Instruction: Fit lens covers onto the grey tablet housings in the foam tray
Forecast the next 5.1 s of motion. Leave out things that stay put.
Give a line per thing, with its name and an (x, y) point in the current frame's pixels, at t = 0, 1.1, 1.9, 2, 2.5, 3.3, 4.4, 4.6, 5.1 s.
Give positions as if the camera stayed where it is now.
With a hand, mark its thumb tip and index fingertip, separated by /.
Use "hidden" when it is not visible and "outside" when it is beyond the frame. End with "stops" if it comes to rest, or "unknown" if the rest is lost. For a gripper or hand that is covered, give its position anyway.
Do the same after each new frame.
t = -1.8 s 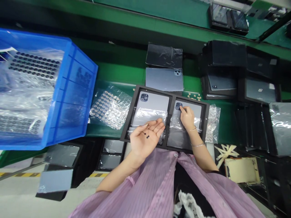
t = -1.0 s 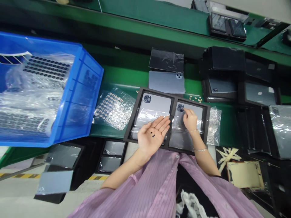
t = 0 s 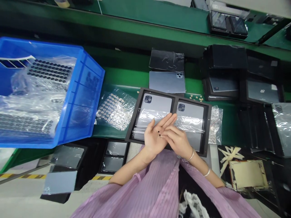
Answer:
tiny black disc: (159, 136) (152, 133) (147, 135) (146, 134) (140, 136) hidden hidden hidden hidden
tiny black disc: (158, 131) (150, 130) (145, 132) (144, 132) (138, 133) (122, 131) (122, 127) (123, 126) (124, 125)
left hand: (155, 118)/(171, 114) (148, 118)/(159, 113) (144, 120)/(155, 115) (143, 119)/(154, 114) (135, 119)/(151, 114) (120, 119)/(132, 114) (120, 116)/(133, 110) (118, 114)/(132, 108) (120, 113)/(135, 108)
right hand: (164, 135)/(160, 138) (183, 113)/(179, 110) (184, 112)/(181, 112) (180, 115)/(177, 114) (143, 136)/(140, 136) (151, 99)/(152, 101) (152, 104)/(149, 102) (144, 107)/(143, 107) (124, 125)/(123, 126)

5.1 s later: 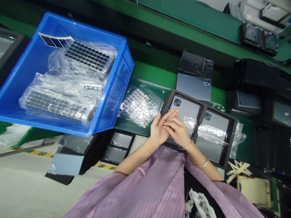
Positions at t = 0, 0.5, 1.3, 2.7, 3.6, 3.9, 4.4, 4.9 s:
tiny black disc: (163, 125) (172, 111) hidden hidden hidden hidden hidden hidden
left hand: (161, 113)/(175, 110) (157, 113)/(168, 109) (157, 114)/(167, 110) (146, 106)/(148, 107) (147, 98)/(147, 98) stops
right hand: (165, 125)/(162, 126) (173, 111)/(171, 113) (177, 108)/(175, 104) (205, 138)/(202, 142) (206, 142)/(200, 149) stops

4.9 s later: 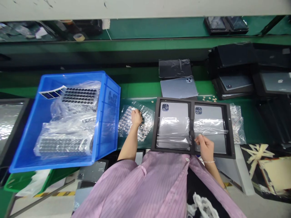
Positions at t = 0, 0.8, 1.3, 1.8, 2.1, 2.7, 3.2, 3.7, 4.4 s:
round black lens cover: hidden hidden hidden hidden hidden (199, 136) (209, 138) (211, 137) (210, 132)
left hand: (140, 113)/(140, 112) (141, 112)/(140, 112) (142, 111)/(139, 111) (136, 110)/(136, 112) (144, 114)/(142, 116) (200, 138)/(199, 138) (209, 139)/(209, 139) (209, 140)/(211, 140) (207, 135)/(209, 135)
right hand: (199, 135)/(197, 144) (198, 136)/(196, 144) (198, 136)/(196, 144) (196, 134)/(193, 142) (191, 135)/(188, 137) (201, 136)/(198, 136) (210, 136)/(209, 138) (212, 136)/(212, 137) (213, 134)/(210, 132)

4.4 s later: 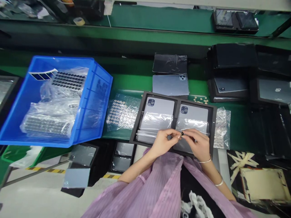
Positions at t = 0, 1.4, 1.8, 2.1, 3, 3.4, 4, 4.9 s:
round black lens cover: (182, 134) (185, 108) (185, 109) (184, 108) (184, 107) (184, 108) (185, 110) (185, 112)
yellow ring backing tab: (181, 135) hidden (186, 129) (184, 130) (184, 131) (183, 132) hidden hidden
left hand: (179, 136)/(182, 137) (184, 132)/(187, 131) (183, 132)/(185, 130) (182, 132)/(184, 130) stops
right hand: (184, 136)/(182, 134) (187, 112)/(186, 111) (186, 112)/(184, 111) (185, 112)/(184, 110) (190, 111)/(184, 107) (191, 111)/(185, 108) (186, 112)/(183, 111) (188, 118)/(185, 111)

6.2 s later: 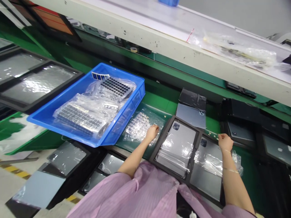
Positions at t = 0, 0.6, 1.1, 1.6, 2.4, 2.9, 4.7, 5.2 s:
round black lens cover: hidden hidden hidden (185, 150) (199, 158) (208, 154) (201, 142) (201, 142)
yellow ring backing tab: hidden hidden hidden (184, 150) (198, 159) (199, 156) (200, 164) (200, 166)
left hand: (160, 129)/(159, 129) (160, 131)/(159, 129) (161, 130)/(159, 129) (187, 148)/(182, 149) (197, 160)/(199, 161) (196, 157)/(197, 159) (196, 162)/(199, 166) unknown
right hand: (218, 135)/(217, 136) (222, 140)/(221, 139) (204, 152)/(203, 151) (187, 153)/(184, 149) (202, 162)/(200, 160) (210, 157)/(207, 157) (204, 146)/(202, 142) (204, 146)/(202, 143)

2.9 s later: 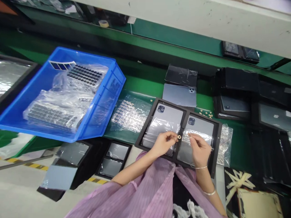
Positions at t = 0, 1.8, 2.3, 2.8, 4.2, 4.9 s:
round black lens cover: (189, 134) (188, 123) stops
yellow ring backing tab: (179, 137) (186, 144) (185, 145) (185, 147) (207, 113) hidden
left hand: (176, 139)/(178, 141) (182, 142)/(185, 145) unknown
right hand: (190, 137)/(188, 137) (191, 125)/(189, 122) (191, 125)/(189, 123) (189, 124)/(189, 123) (208, 113)/(208, 112) (190, 129)/(193, 130)

